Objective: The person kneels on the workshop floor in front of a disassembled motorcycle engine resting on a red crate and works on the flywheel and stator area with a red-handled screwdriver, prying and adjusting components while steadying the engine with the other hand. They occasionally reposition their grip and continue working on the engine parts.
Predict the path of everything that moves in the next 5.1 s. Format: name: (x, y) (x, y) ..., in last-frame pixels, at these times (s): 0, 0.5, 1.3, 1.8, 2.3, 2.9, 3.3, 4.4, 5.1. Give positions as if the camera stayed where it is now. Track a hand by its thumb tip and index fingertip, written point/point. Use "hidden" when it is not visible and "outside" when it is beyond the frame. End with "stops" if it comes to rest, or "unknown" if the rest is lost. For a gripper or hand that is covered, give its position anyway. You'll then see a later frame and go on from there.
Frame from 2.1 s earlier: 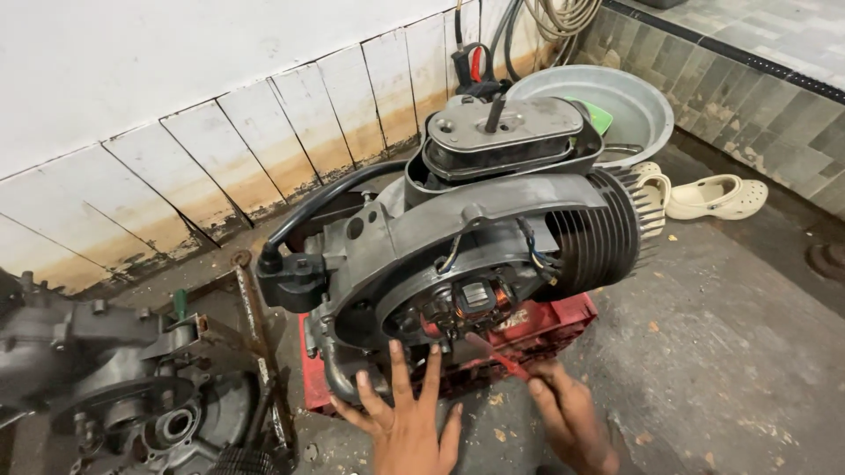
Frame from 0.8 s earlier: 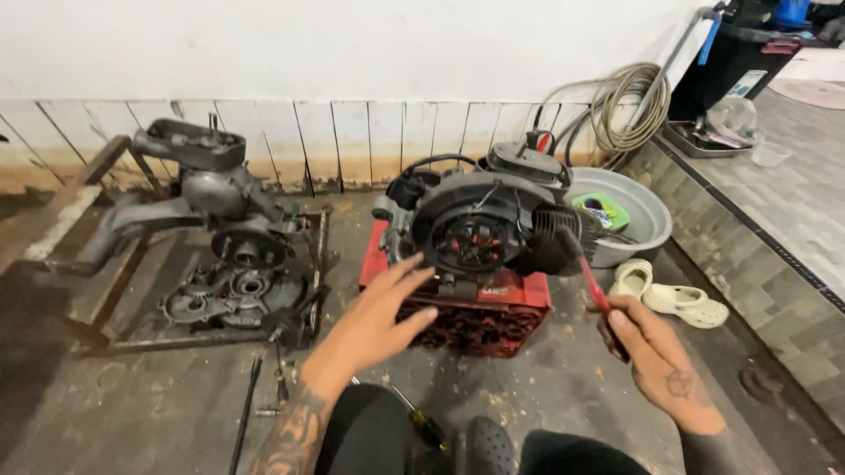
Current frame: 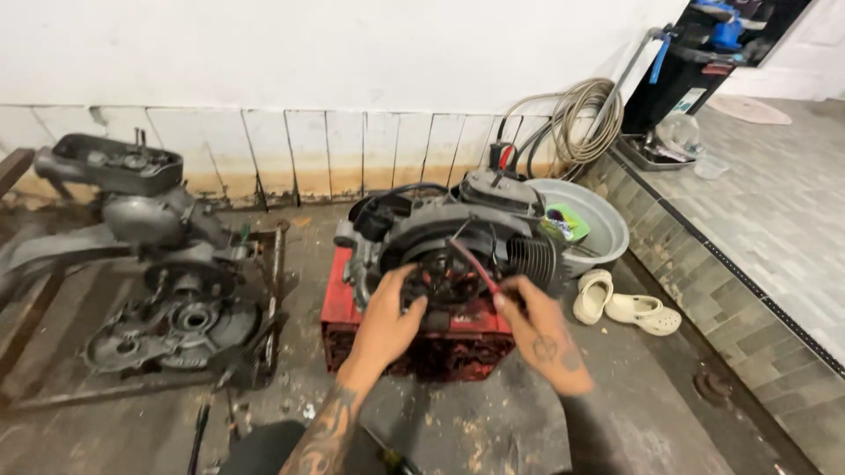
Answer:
red-handled brush tool: (488, 281) (497, 289) (504, 271) (489, 277) (475, 286) (490, 280) (507, 277) (499, 282) (452, 297)
left hand: (424, 300)/(416, 266) (422, 307)/(420, 266) (422, 318)/(425, 275) (417, 331)/(420, 282) (416, 337)/(417, 289) (421, 339)/(422, 292) (422, 340)/(423, 290) (395, 296)/(392, 260) (396, 299)/(387, 258)
right hand: (497, 300)/(498, 292) (508, 295)/(510, 285) (514, 278)/(515, 269) (499, 286)/(499, 278) (485, 294)/(487, 283) (498, 286)/(502, 276) (511, 285)/(514, 276) (507, 291)/(508, 285) (457, 308)/(456, 296)

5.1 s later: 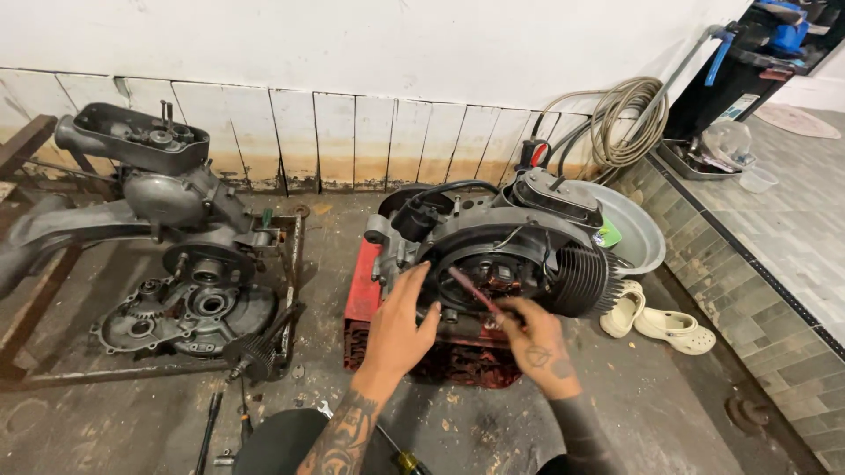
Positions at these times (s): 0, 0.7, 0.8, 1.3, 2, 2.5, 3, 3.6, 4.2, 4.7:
red-handled brush tool: (491, 306) (478, 340) (486, 345) (534, 315) (529, 295) (539, 295) (537, 299) (531, 320) (545, 332) (548, 325)
left hand: (437, 306)/(429, 261) (441, 314)/(435, 276) (441, 312)/(434, 273) (453, 331)/(455, 291) (457, 339)/(462, 298) (458, 339)/(460, 295) stops
right hand: (497, 319)/(496, 306) (468, 352)/(473, 344) (496, 350)/(483, 348) (556, 336)/(551, 323) (542, 311)/(544, 306) (553, 310)/(559, 308) (549, 315)/(551, 309) (533, 330)/(520, 336) (548, 322)/(534, 355) (555, 331)/(561, 360)

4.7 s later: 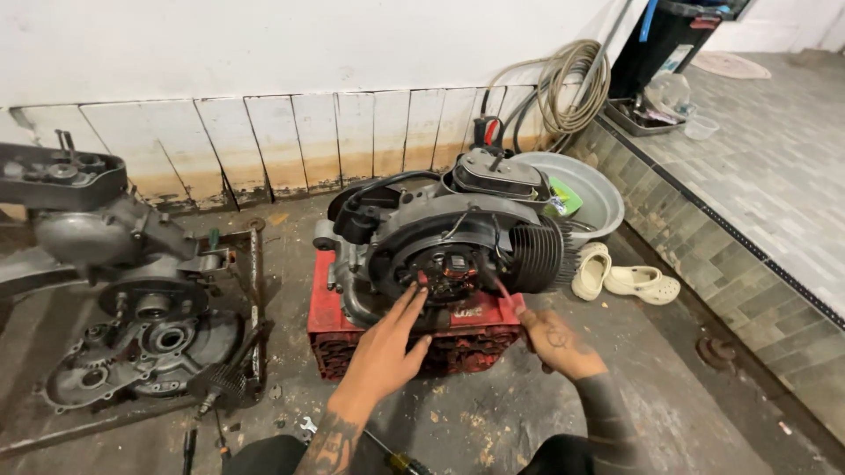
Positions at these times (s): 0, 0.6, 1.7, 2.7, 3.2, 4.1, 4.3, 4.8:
left hand: (425, 342)/(422, 290) (423, 341)/(423, 292) (423, 342)/(425, 296) (423, 342)/(423, 299) (425, 341)/(423, 299) (426, 339)/(425, 301) (414, 338)/(423, 301) (424, 318)/(410, 333)
right hand: (522, 313)/(532, 341) (524, 307)/(521, 329) (526, 301)/(535, 335) (524, 300)/(528, 330) (528, 296)/(529, 310) stops

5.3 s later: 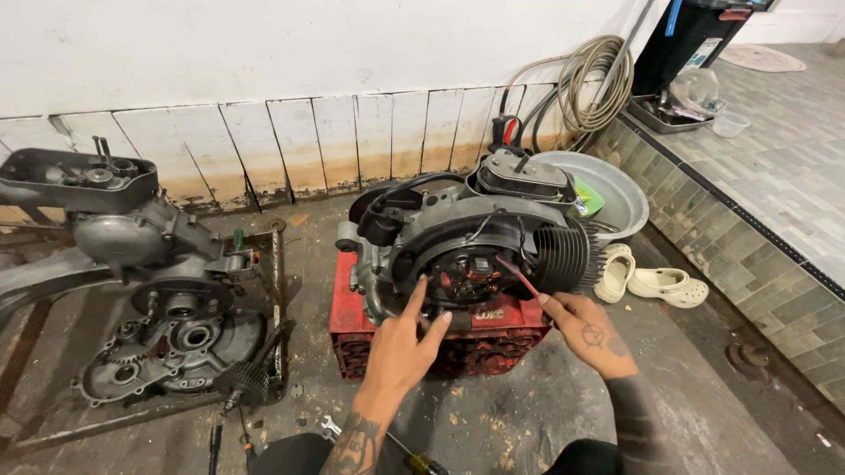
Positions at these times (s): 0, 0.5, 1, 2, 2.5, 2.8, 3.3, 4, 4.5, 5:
red-handled brush tool: (537, 294) (534, 292) (534, 296) (529, 295) (553, 275) (528, 287) (522, 288) (529, 289) (524, 298) (515, 287)
left hand: (443, 321)/(421, 278) (447, 324)/(426, 281) (450, 335)/(441, 297) (449, 345)/(444, 314) (449, 347)/(444, 315) (450, 347)/(444, 304) (449, 349)/(445, 300) (448, 352)/(439, 289) stops
right hand: (547, 298)/(554, 325) (544, 301)/(549, 327) (542, 301)/(548, 326) (527, 309)/(525, 292) (553, 290)/(547, 290) (537, 300)/(532, 294) (529, 296)/(535, 287) (536, 296)/(536, 304) (538, 312)/(536, 304) (526, 298)/(529, 294)

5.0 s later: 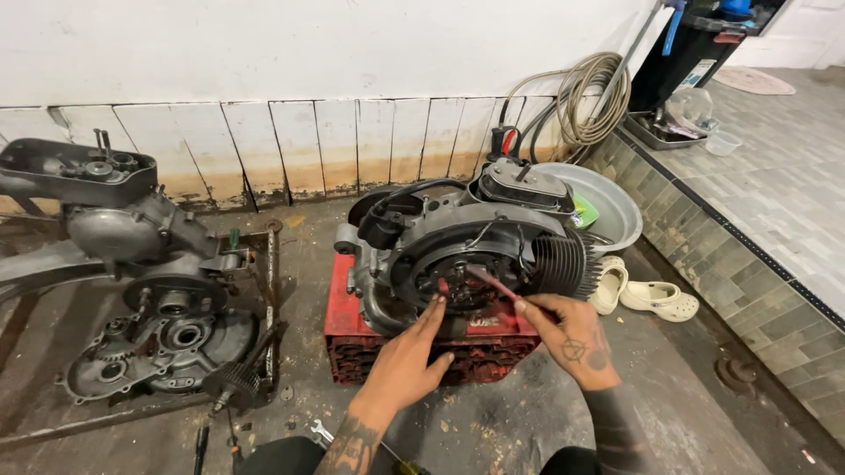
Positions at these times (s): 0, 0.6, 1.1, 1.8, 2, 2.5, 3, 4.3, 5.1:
red-handled brush tool: (512, 296) (530, 314) (530, 330) (528, 340) (531, 344) (527, 346) (523, 343) (523, 341) (519, 348)
right hand: (523, 307)/(526, 303) (537, 320)/(542, 349) (527, 332)/(524, 336) (530, 333)/(531, 351) (529, 334)/(535, 364) (522, 337)/(529, 367) (520, 336)/(525, 367) (526, 334)/(530, 362) (516, 339)/(525, 363)

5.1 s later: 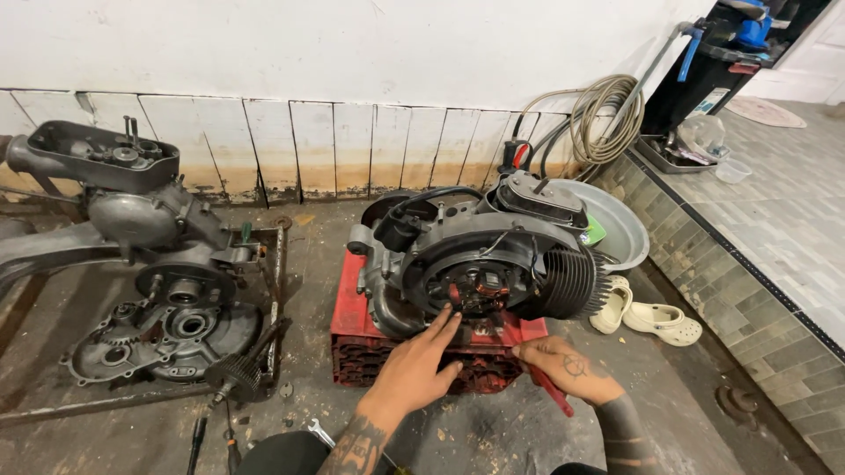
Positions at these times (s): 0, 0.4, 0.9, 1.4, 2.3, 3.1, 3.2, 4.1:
red-handled brush tool: (526, 360) (525, 362) (500, 356) (497, 358) (496, 354) (502, 348) (504, 348) (498, 341)
left hand: (454, 368)/(454, 314) (454, 369)/(454, 315) (446, 361)/(445, 318) (424, 340)/(420, 302) (444, 363)/(445, 325) (444, 361)/(443, 322) stops
right hand: (523, 351)/(530, 376) (521, 353)/(533, 379) (491, 362)/(509, 371) (490, 363)/(489, 363) (487, 331)/(484, 344) (504, 322)/(477, 331) (503, 323)/(479, 334) (496, 346)/(503, 331)

